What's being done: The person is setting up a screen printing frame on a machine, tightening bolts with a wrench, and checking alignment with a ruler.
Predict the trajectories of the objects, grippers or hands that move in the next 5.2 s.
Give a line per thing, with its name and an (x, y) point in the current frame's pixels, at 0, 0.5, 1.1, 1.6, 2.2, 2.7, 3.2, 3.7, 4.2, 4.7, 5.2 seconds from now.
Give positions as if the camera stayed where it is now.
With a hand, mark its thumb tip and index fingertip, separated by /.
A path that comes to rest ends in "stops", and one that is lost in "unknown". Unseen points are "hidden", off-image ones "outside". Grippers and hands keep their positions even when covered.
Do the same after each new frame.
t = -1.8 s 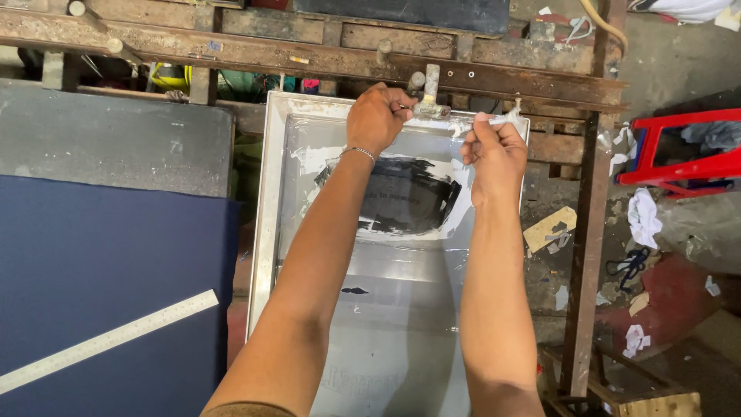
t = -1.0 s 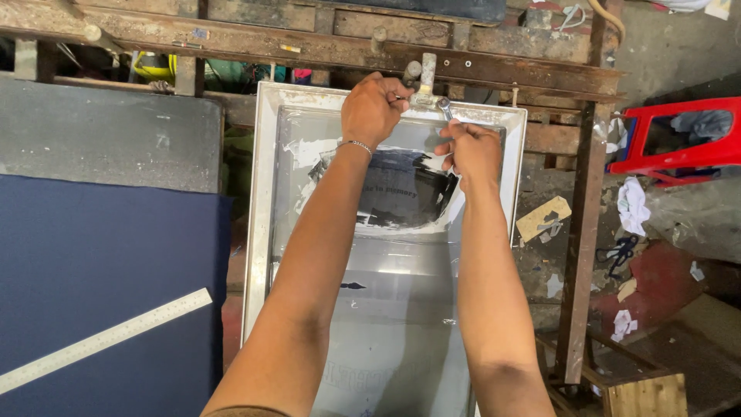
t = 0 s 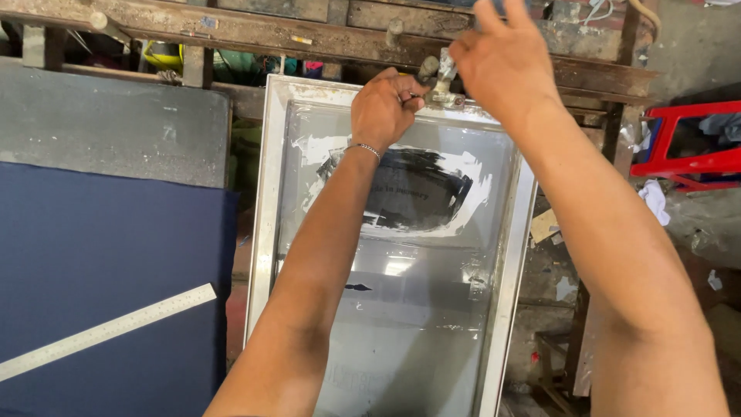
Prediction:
small silver wrench: (447, 65) (464, 92) (479, 95) (483, 87) (483, 63) (479, 115) (488, 92) (477, 88) (457, 126) (484, 86) (476, 89)
left hand: (416, 100)/(423, 100) (419, 101)/(422, 93) (453, 78)/(440, 49) (455, 78)/(453, 42) stops
right hand: (475, 71)/(464, 51) (456, 104)/(472, 107) (465, 100)/(474, 95) (499, 83)/(491, 83) (475, 62)/(495, 57) (482, 112)/(486, 132) (496, 102)/(493, 122) (497, 82)/(486, 87) (460, 116)/(445, 128) (499, 80)/(489, 75) (490, 77)/(480, 81)

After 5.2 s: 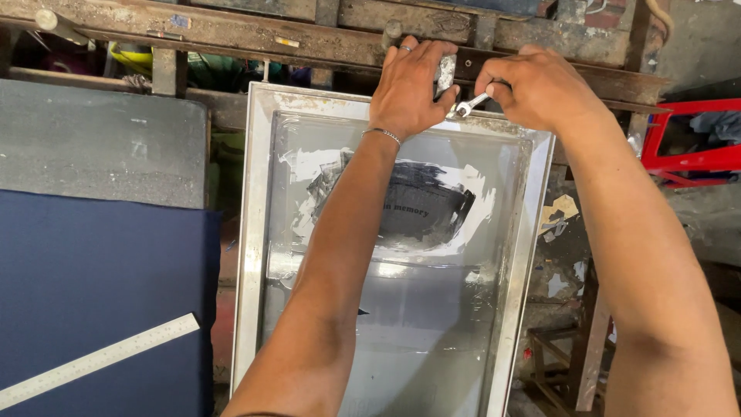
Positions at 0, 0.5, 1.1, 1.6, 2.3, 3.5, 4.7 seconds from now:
small silver wrench: (478, 101) (475, 126) (482, 111) (465, 127) (522, 82) (490, 114) outside
steel ruler: (94, 364) (94, 364) (94, 364) (94, 364) (94, 364) (94, 364) outside
left hand: (454, 89)/(454, 52) (452, 88)/(451, 54) (454, 85)/(452, 51) (451, 86)/(450, 52) (453, 87)/(450, 49) (452, 84)/(451, 49) (91, 382)/(80, 362)
right hand: (494, 89)/(483, 92) (485, 132)/(491, 135) (496, 101)/(497, 114) (472, 133)/(467, 119) (527, 86)/(521, 95) (487, 115)/(511, 135) (512, 408)/(511, 399)

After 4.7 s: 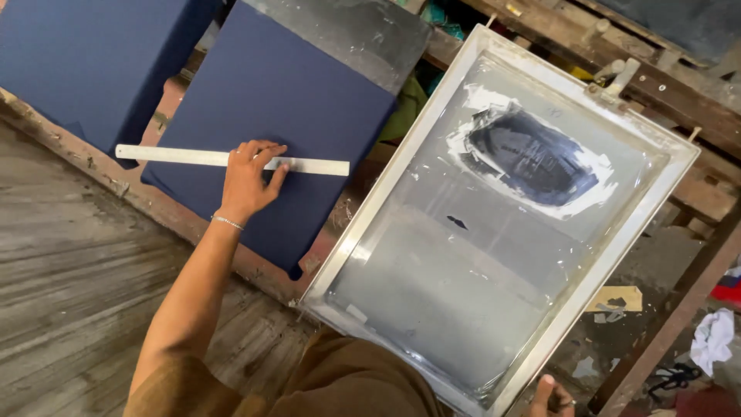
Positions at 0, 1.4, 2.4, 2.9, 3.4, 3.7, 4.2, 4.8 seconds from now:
small silver wrench: (564, 404) (553, 387) (545, 375) stops
steel ruler: (233, 160) (277, 185) (275, 189) (281, 188) (281, 193) stops
aluminium screen printing frame: (492, 226) (482, 226) (477, 227) stops
left hand: (286, 163)/(288, 146) (316, 205)/(336, 208) (333, 235)/(339, 218) (333, 234)/(340, 226) stops
right hand: (545, 376)/(541, 379) (548, 372)/(542, 395) (541, 368)/(534, 401) stops

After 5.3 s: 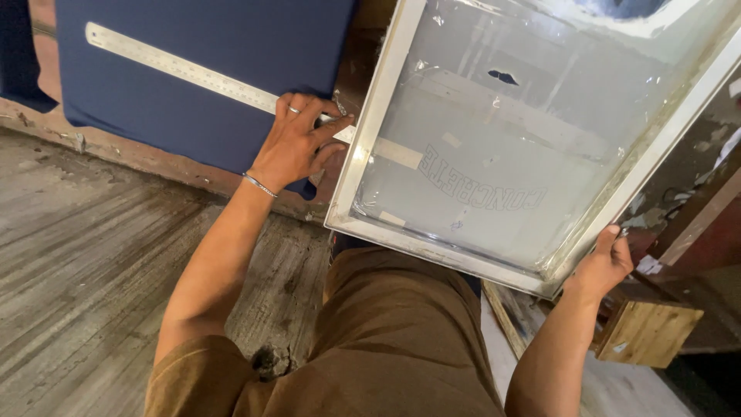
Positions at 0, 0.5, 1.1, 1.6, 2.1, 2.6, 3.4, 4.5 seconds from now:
small silver wrench: (622, 233) hidden hidden (462, 294) (548, 359) (581, 384) (574, 389) outside
steel ruler: (261, 100) (236, 127) (219, 130) (207, 150) (200, 160) (219, 165) (227, 167) (269, 178)
aluminium screen printing frame: (531, 81) (543, 76) (537, 85) (517, 125) (529, 192) (535, 206) (530, 209) (524, 209)
left hand: (342, 144)/(351, 118) (306, 155)/(299, 129) (299, 155)/(296, 136) (300, 159)/(297, 144) (295, 162)/(293, 147) (296, 162)/(293, 146) (295, 162)/(292, 148) (343, 185)/(355, 166)
right hand: (617, 227)/(612, 266) (619, 227)/(611, 261) (487, 277)/(502, 276) (450, 278)/(461, 275) (516, 322)/(541, 327) (538, 333)/(569, 341) (530, 336)/(562, 346) (538, 346)/(585, 353)

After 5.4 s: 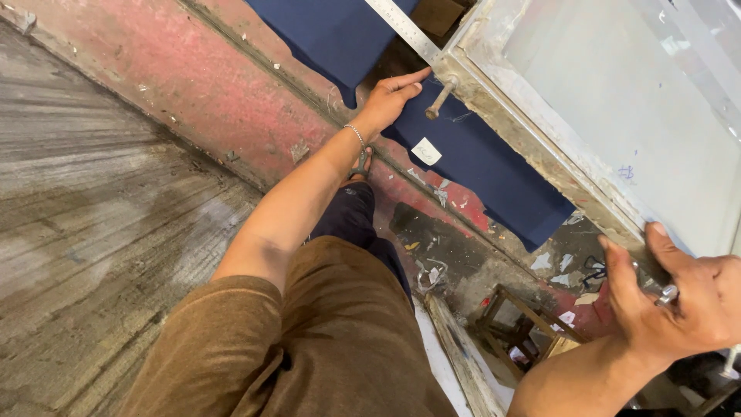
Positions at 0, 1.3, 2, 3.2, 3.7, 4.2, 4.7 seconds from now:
small silver wrench: (668, 295) (497, 229) (491, 217) outside (681, 317) (667, 296) (670, 262)
steel ruler: (394, 17) (394, 17) outside outside (687, 299) (665, 278) (673, 248)
aluminium screen printing frame: (643, 70) (616, 53) (603, 53) outside (637, 60) (617, 53) (596, 52)
left hand: (418, 86)/(430, 70) (357, 47)/(357, 45) (412, 33)/(397, 26) outside (603, 239)/(618, 204) (555, 248)/(530, 255) (548, 247)/(498, 245)
right hand: (607, 231)/(663, 231) (485, 213)/(497, 223) (490, 209)/(500, 203) outside (663, 301)/(682, 302) (647, 285)/(663, 283) (649, 254)/(669, 246)

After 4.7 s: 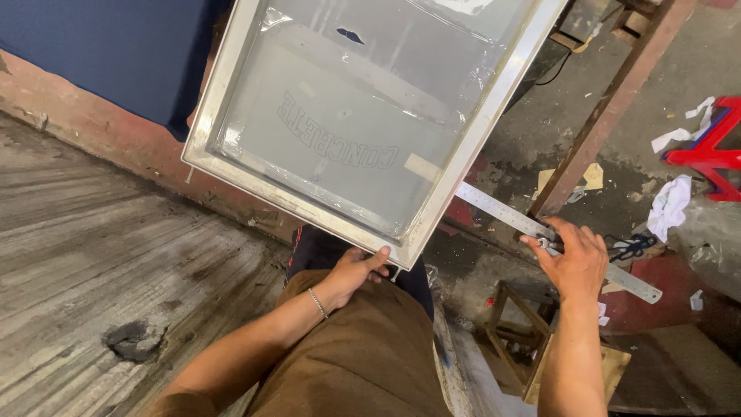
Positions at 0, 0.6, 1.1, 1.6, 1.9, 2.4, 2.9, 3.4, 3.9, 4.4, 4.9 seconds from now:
small silver wrench: (546, 244) (504, 228) (498, 166) (508, 154) (496, 201) (484, 206) (478, 203) (479, 203) (479, 205) (471, 203) (470, 199)
steel ruler: (533, 229) (515, 218) (524, 220) (524, 220) (511, 211) (512, 210) (504, 206) (502, 205) (520, 218) (534, 230) (535, 228)
aluminium screen printing frame: (376, 44) (375, 46) (378, 42) (378, 50) (375, 47) (372, 52) (374, 52) (374, 52) (369, 58) (367, 65) (366, 67)
left hand: (388, 249)/(368, 252) (387, 238)/(390, 242) (386, 239)/(389, 239) (386, 240)/(389, 239) (385, 239)/(388, 238) (386, 239)/(388, 238) (387, 239)/(389, 239) (389, 240)/(391, 241) (380, 245)/(394, 245) (339, 245)/(384, 244) (334, 236)/(382, 223)
right hand: (523, 239)/(545, 226) (498, 221)/(500, 202) (492, 155)/(498, 132) (491, 149)/(501, 130) (475, 195)/(485, 175) (474, 205)/(475, 185) (472, 204)/(471, 184) (468, 200)/(467, 185) (476, 206)/(474, 199) (471, 213)/(464, 190) (464, 209)/(462, 186)

